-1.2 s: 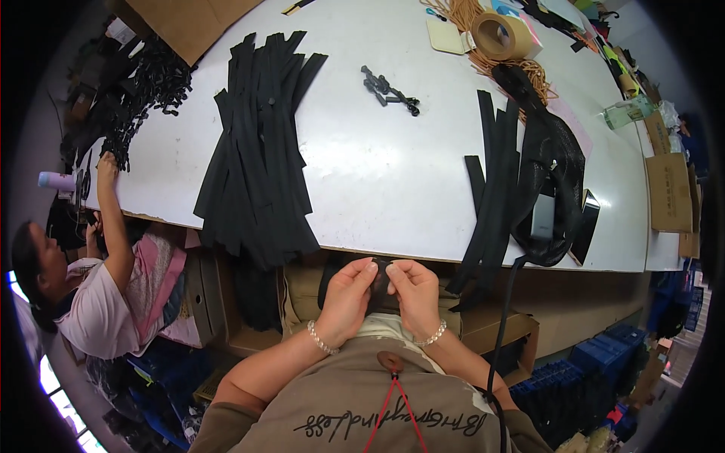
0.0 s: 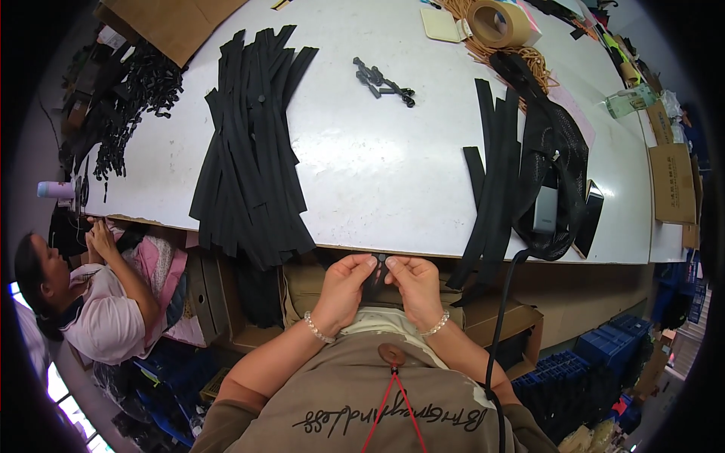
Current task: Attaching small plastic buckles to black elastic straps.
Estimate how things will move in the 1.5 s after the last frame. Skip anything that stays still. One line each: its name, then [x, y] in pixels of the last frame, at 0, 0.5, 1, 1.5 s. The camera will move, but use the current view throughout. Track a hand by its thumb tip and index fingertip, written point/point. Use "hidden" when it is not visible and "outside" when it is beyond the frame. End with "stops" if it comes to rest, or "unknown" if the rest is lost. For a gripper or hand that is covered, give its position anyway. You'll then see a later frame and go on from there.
left hand: [373, 262]/[378, 261] [374, 259]/[380, 259] [379, 271]/[383, 258] [390, 238]/[391, 235]
right hand: [390, 263]/[387, 264] [390, 259]/[389, 259] [400, 272]/[398, 267] [388, 249]/[373, 223]

